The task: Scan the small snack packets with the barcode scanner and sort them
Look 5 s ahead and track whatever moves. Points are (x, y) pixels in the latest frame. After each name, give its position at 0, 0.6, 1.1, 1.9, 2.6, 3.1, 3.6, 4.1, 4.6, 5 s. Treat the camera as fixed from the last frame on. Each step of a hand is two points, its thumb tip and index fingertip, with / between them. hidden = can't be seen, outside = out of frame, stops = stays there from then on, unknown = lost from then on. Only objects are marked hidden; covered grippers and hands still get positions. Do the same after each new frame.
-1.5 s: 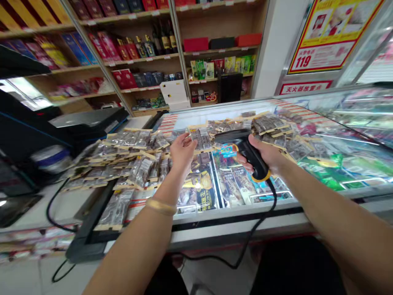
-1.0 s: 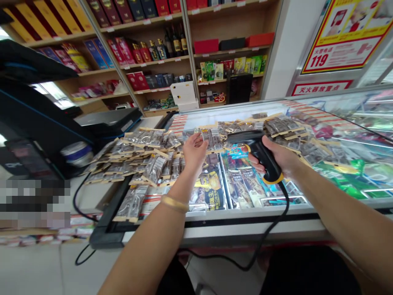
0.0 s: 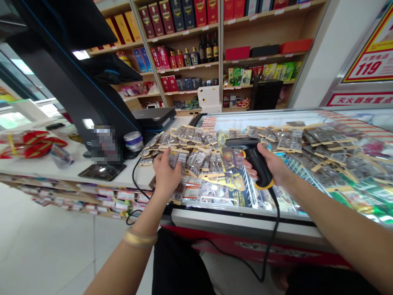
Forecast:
black and yellow barcode scanner: (253, 156) (272, 146) (350, 152) (329, 166) (318, 159) (247, 142) (249, 147) (302, 137) (296, 144) (296, 145)
clear snack packet with tan edges: hidden hidden (288, 136) (259, 141) (254, 135) (183, 126) (184, 131) stops
clear snack packet with tan edges: hidden hidden hidden hidden hidden hidden hidden hidden (240, 135) (250, 137)
left hand: (178, 162)/(170, 150) (191, 151)/(185, 139) (283, 139)/(275, 135) (254, 146)/(253, 146) (249, 139)/(249, 138) (176, 127)/(180, 127) (180, 129)/(176, 127) (240, 131)/(239, 127) (248, 139)/(246, 138) (244, 138)/(242, 134)
right hand: (255, 144)/(245, 157) (274, 130)/(259, 145) (367, 139)/(328, 151) (332, 151)/(311, 164) (325, 144)/(303, 157) (248, 126)/(236, 141) (250, 132)/(238, 145) (311, 120)/(290, 135) (300, 127)/(279, 139) (300, 128)/(279, 141)

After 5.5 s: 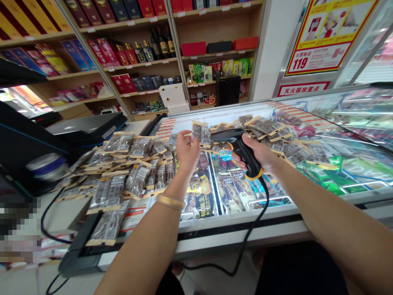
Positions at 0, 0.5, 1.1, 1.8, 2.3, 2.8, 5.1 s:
black and yellow barcode scanner: (241, 148) (240, 148) (235, 149) (177, 173) (181, 174) (235, 143) (223, 157)
clear snack packet with tan edges: (201, 134) (201, 134) (171, 134) (118, 183) (122, 184) (113, 186) hidden
left hand: (194, 139)/(190, 133) (195, 139)/(191, 133) (165, 144)/(162, 138) (108, 189)/(111, 183) (110, 189)/(109, 179) (178, 142)/(180, 133) (147, 150)/(142, 135)
right hand: (238, 132)/(231, 149) (239, 133)/(232, 149) (236, 135)/(226, 151) (171, 155)/(166, 173) (175, 158)/(169, 175) (235, 126)/(223, 141) (221, 141)/(214, 156)

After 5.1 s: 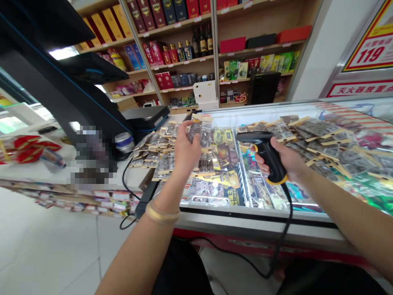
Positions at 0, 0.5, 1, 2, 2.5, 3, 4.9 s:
black and yellow barcode scanner: (266, 151) (229, 161) (230, 161) (303, 146) (304, 145) (306, 144) (272, 150)
clear snack packet with tan edges: (200, 133) (174, 153) (184, 156) (177, 156) (177, 156) (177, 156) hidden
clear snack packet with tan edges: hidden hidden hidden (249, 136) (247, 138) (252, 133) (196, 138)
left hand: (195, 135)/(193, 123) (172, 155)/(166, 149) (182, 156)/(176, 148) (253, 141)/(244, 139) (251, 153)/(246, 145) (252, 145)/(253, 131) (192, 133)/(187, 126)
right hand: (266, 135)/(255, 149) (226, 146)/(217, 160) (227, 146)/(218, 160) (309, 127)/(287, 142) (311, 126)/(291, 143) (312, 126)/(291, 142) (278, 136)/(262, 152)

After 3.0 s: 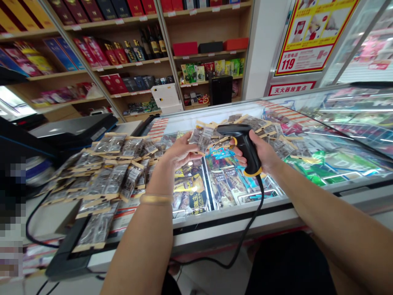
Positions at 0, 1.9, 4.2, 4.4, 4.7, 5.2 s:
black and yellow barcode scanner: (244, 143) (215, 155) (256, 144) (256, 143) (253, 145) (248, 153)
clear snack packet with tan edges: (201, 138) (140, 153) hidden hidden hidden hidden
clear snack packet with tan edges: hidden hidden (216, 134) (217, 135) (205, 140) (200, 138)
left hand: (202, 150)/(203, 136) (131, 148)/(127, 140) (217, 136)/(213, 135) (220, 137)/(215, 136) (201, 151)/(198, 148) (198, 147)/(196, 142)
right hand: (246, 127)/(234, 142) (215, 141)/(208, 157) (259, 127)/(243, 141) (260, 126)/(243, 141) (255, 130)/(240, 143) (246, 138)/(237, 153)

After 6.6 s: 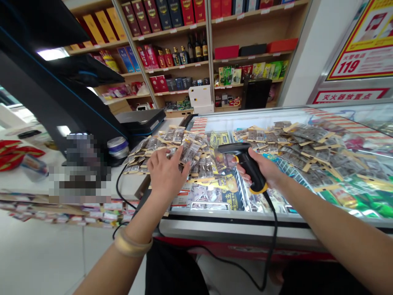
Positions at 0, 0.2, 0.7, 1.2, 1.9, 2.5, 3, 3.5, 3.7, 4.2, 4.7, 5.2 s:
black and yellow barcode scanner: (245, 161) (245, 161) (246, 161) (247, 160) (326, 152) (323, 151) (322, 151) (323, 151) (321, 154) (314, 159) (320, 159) (258, 144)
clear snack packet with tan edges: hidden hidden hidden hidden hidden (261, 143) (258, 140) (259, 138) (252, 136) (247, 140) (249, 139) (176, 125)
left hand: (186, 162)/(181, 147) (189, 162)/(184, 147) (200, 166)/(193, 148) (200, 167)/(191, 146) (263, 155)/(262, 145) (258, 149)/(262, 146) (259, 140)/(260, 140) (257, 135)/(251, 138) (257, 141)/(245, 129) (250, 142)/(247, 130) (252, 142)/(250, 131) (174, 131)/(176, 123)
right hand: (245, 147)/(235, 161) (245, 147)/(235, 162) (245, 148)/(236, 162) (247, 147)/(237, 160) (334, 135)/(311, 150) (332, 133)/(306, 148) (330, 134)/(307, 148) (333, 135)/(305, 148) (332, 140)/(303, 152) (321, 145)/(302, 160) (320, 145)/(299, 158) (262, 131)/(246, 147)

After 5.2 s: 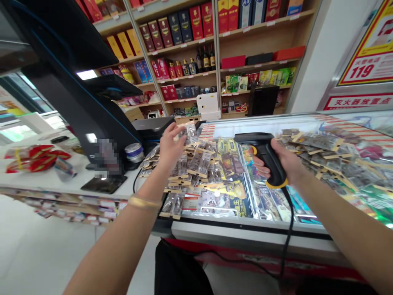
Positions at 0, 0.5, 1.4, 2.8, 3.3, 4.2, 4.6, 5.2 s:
black and yellow barcode scanner: (266, 152) (258, 159) (256, 159) (258, 160) (257, 158) (315, 158) (313, 162) (314, 163)
clear snack packet with tan edges: (188, 133) (185, 145) hidden hidden hidden hidden hidden hidden
clear snack packet with tan edges: hidden hidden (206, 203) (201, 174) (200, 178) hidden hidden hidden
left hand: (186, 138)/(187, 131) (182, 151)/(186, 144) (194, 159)/(188, 145) (207, 184)/(206, 161) (205, 185)/(205, 164) (256, 145)/(252, 146) (260, 148)/(254, 150) (259, 149)/(255, 151)
right hand: (269, 140)/(254, 154) (260, 146)/(250, 159) (260, 146)/(246, 158) (260, 146)/(248, 159) (260, 144)/(247, 158) (319, 142)/(298, 154) (316, 146)/(295, 158) (316, 146)/(298, 161)

